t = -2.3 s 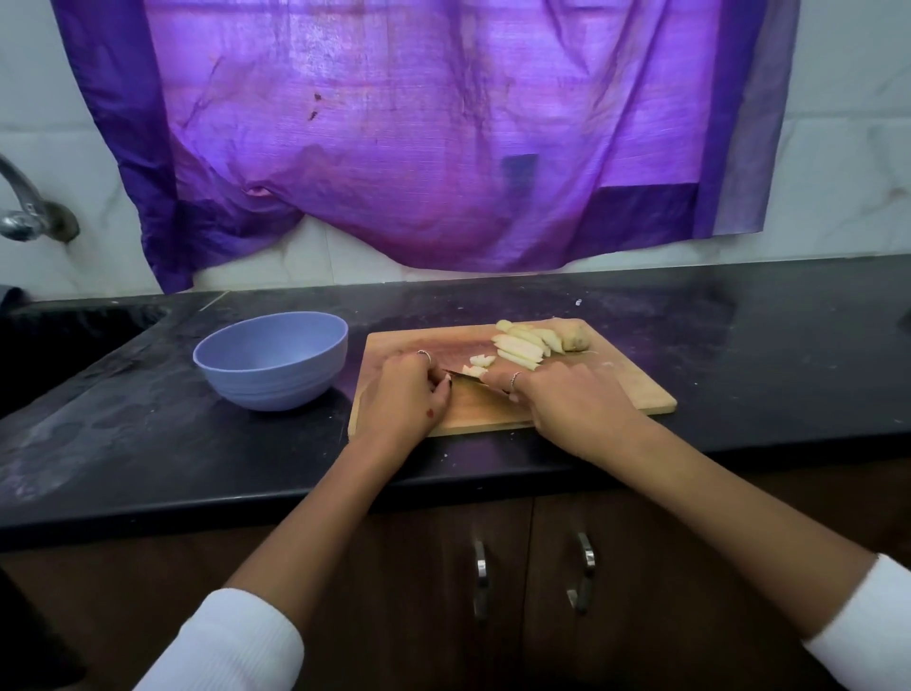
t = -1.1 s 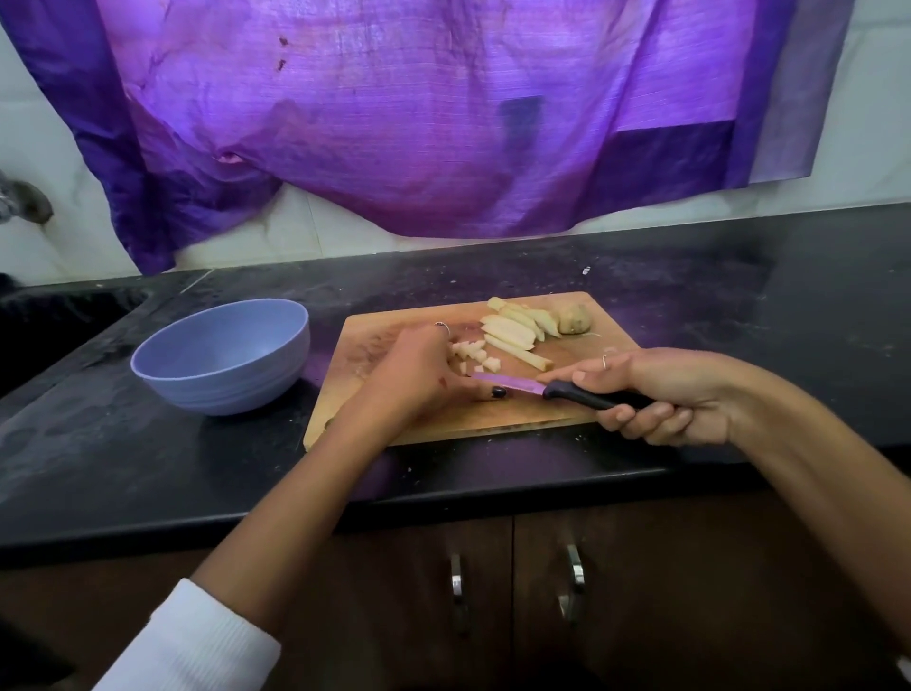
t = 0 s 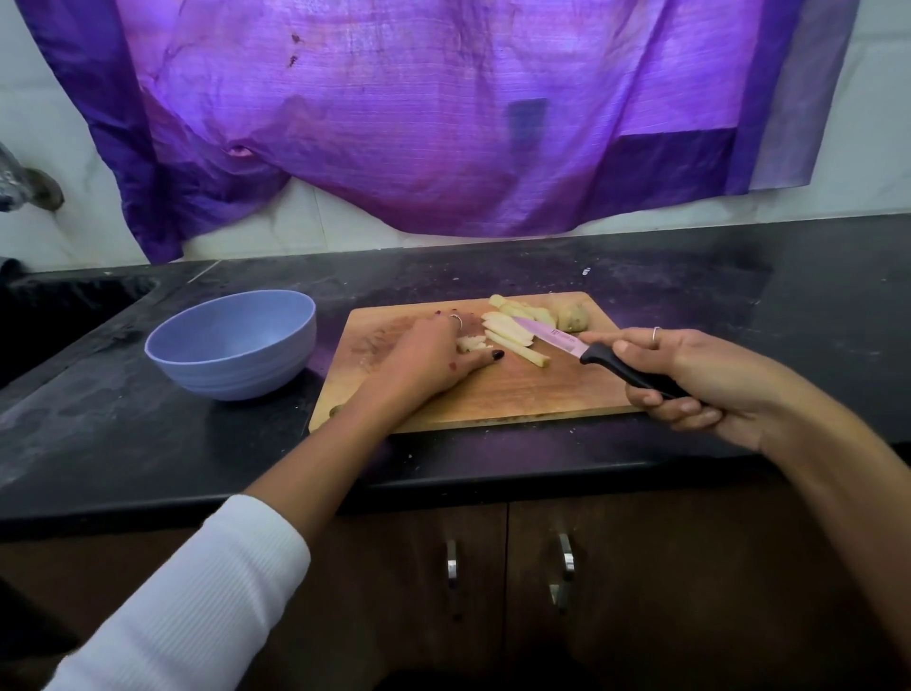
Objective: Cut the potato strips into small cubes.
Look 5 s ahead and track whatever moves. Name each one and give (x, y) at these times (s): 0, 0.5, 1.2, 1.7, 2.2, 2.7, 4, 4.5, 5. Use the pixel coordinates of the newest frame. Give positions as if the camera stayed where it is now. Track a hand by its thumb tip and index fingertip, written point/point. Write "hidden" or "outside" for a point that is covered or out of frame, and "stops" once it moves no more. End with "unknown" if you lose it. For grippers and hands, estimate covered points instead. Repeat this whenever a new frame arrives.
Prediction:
black-handled paring knife: (591, 352) (579, 355) (591, 324) (594, 325) (595, 327) (532, 366) (512, 370) (513, 367) (505, 372)
bunch of small potato cubes: (473, 343) (450, 316) stops
long pale potato strip: (517, 349) (517, 349) hidden hidden hidden (449, 372) (442, 376) stops
left hand: (500, 347)/(473, 322) (468, 311)/(442, 295) (544, 350)/(527, 349) (542, 359)/(514, 358) (495, 364)/(493, 368) (433, 381)/(436, 361) (427, 383)/(413, 381) stops
right hand: (614, 343)/(575, 337) (598, 339)/(563, 329) (613, 321)/(586, 302) (615, 322)/(590, 302) (617, 321)/(590, 303) (543, 365)/(523, 341) (517, 371)/(509, 355) (520, 370)/(509, 334) (511, 373)/(493, 348)

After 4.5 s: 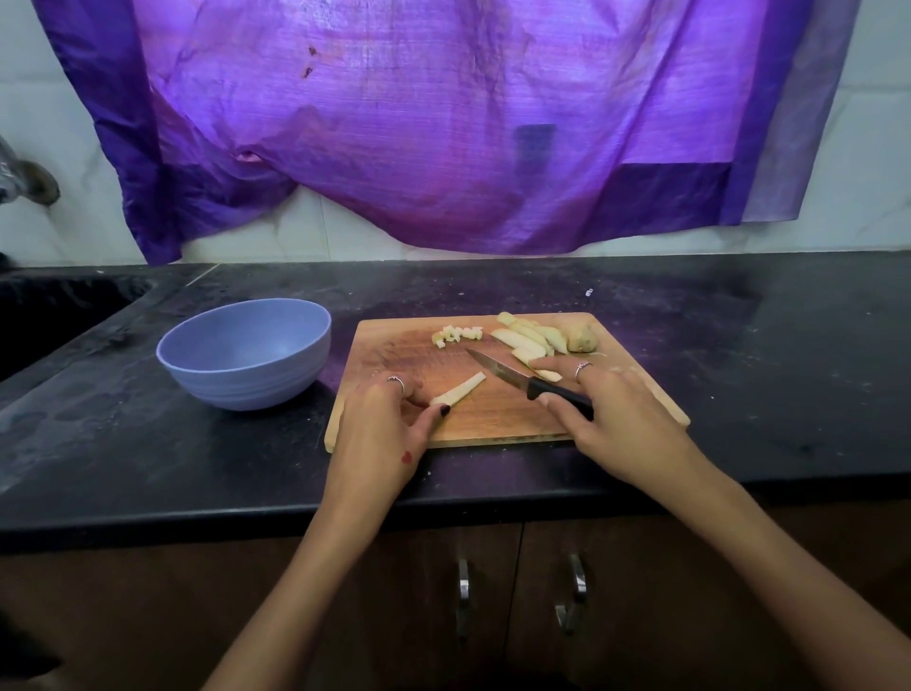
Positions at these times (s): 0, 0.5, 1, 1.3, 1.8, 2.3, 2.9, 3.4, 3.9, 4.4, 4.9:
black-handled paring knife: (531, 386) (522, 391) (522, 394) (532, 389) (502, 387) (540, 397) (483, 386) (525, 404) (485, 395) (514, 415) (506, 401)
right hand: (538, 389)/(527, 353) (529, 392)/(510, 367) (530, 394)/(516, 372) (542, 394)/(533, 377) (509, 386)/(499, 370) (547, 398)/(525, 371) (492, 384)/(487, 371) (533, 406)/(512, 371) (492, 389)/(478, 369) (518, 409)/(497, 374) (513, 410)/(517, 403)

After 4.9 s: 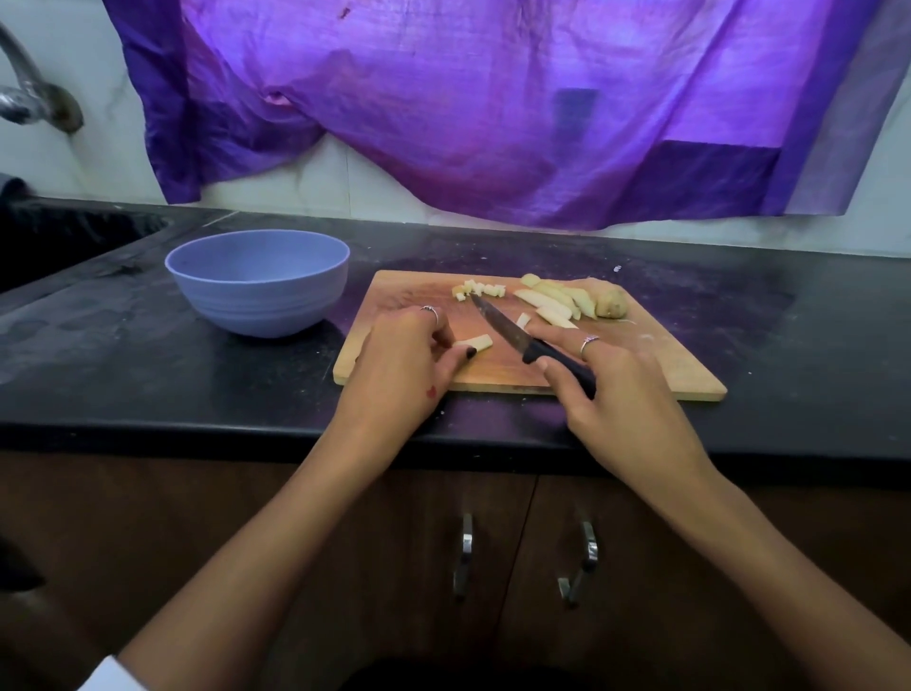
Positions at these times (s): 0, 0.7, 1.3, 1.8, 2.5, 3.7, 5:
black-handled paring knife: (531, 348) (497, 345) (526, 347) (521, 356) (497, 351) (514, 355) (539, 353)
right hand: (539, 355)/(541, 353) (501, 340)/(484, 315) (532, 352)/(522, 315) (534, 359)/(522, 343) (503, 345)/(481, 320) (521, 361)/(530, 371) (544, 355)/(524, 323)

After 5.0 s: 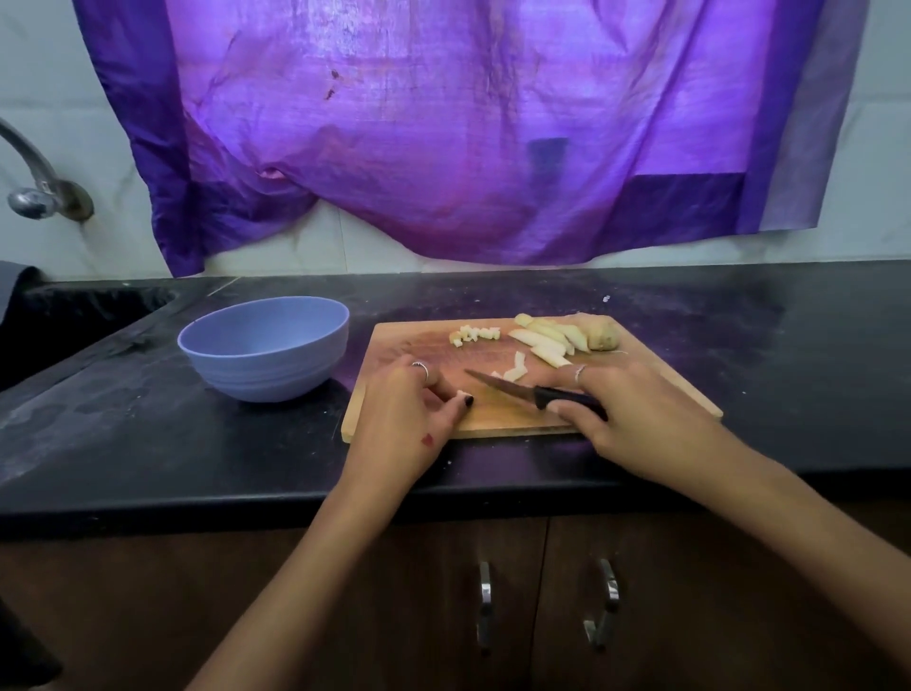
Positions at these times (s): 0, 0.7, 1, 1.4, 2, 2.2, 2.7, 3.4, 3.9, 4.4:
black-handled paring knife: (537, 395) (500, 397) (498, 403) (493, 404) (483, 408) (483, 407) (570, 404) (646, 350) (637, 336) (641, 342)
left hand: (466, 391)/(453, 400) (466, 392)/(467, 383) (465, 394)/(464, 389) (461, 394)/(459, 396) (458, 394)/(456, 395) (457, 390)/(453, 392) (472, 382)/(464, 379) (549, 389)/(514, 324) (506, 328)/(465, 301) (472, 320)/(459, 298)
right hand: (541, 396)/(519, 367) (512, 403)/(488, 369) (507, 405)/(487, 385) (499, 406)/(505, 421) (496, 422)/(472, 393) (497, 419)/(467, 383) (588, 383)/(561, 394) (667, 341)/(636, 323) (656, 337)/(633, 311) (661, 339)/(638, 314)

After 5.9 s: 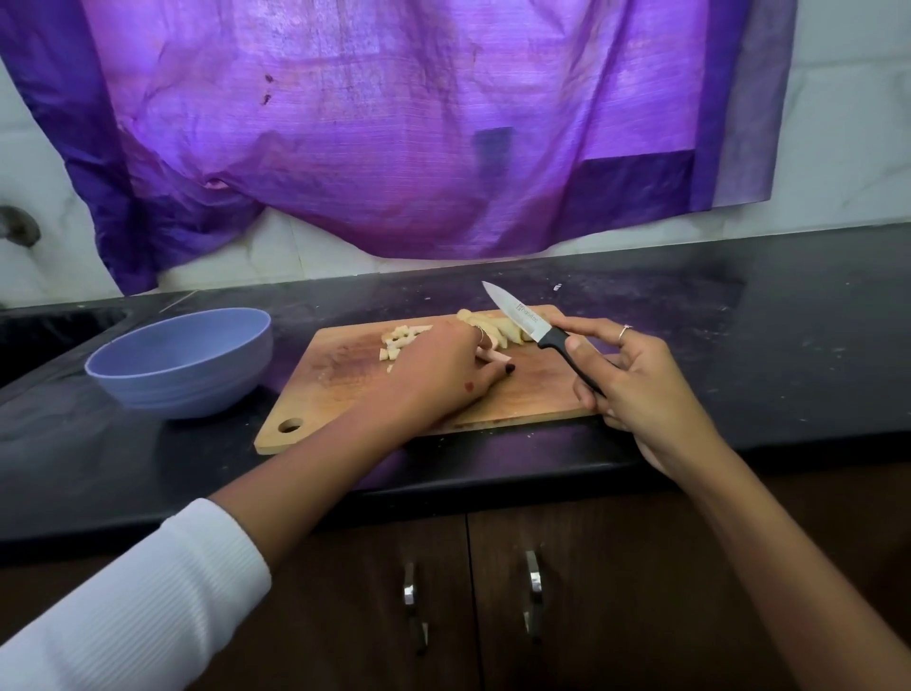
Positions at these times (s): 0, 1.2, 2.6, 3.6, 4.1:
black-handled paring knife: (548, 336) (529, 350) (495, 366) (497, 377) (483, 376)
potato strip with skin: (492, 356) (446, 388) stops
left hand: (513, 359)/(490, 348) (429, 387)/(422, 382) (434, 386)/(429, 392) stops
right hand: (568, 333)/(548, 312) (537, 365)/(529, 322) (500, 361)/(487, 342) (507, 382)/(495, 352) (490, 376)/(479, 350)

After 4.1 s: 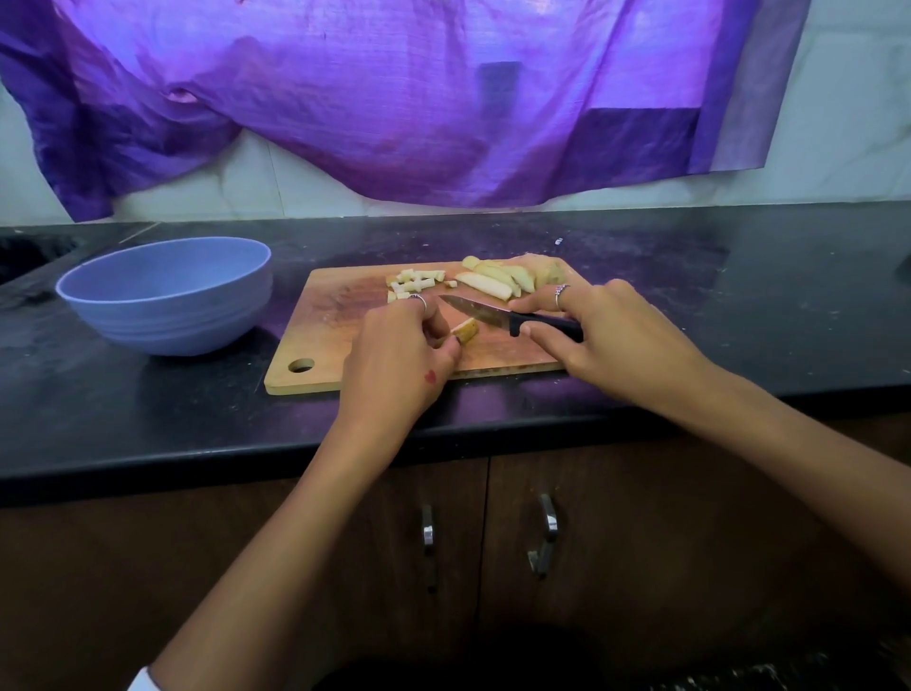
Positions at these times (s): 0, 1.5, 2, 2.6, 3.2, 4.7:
black-handled paring knife: (511, 321) (496, 321) (501, 325) (502, 331) (499, 317) (531, 330)
right hand: (521, 320)/(507, 294) (502, 322)/(494, 301) (508, 329)/(497, 306) (507, 332)/(501, 312) (505, 317)/(496, 283) (539, 329)/(512, 295)

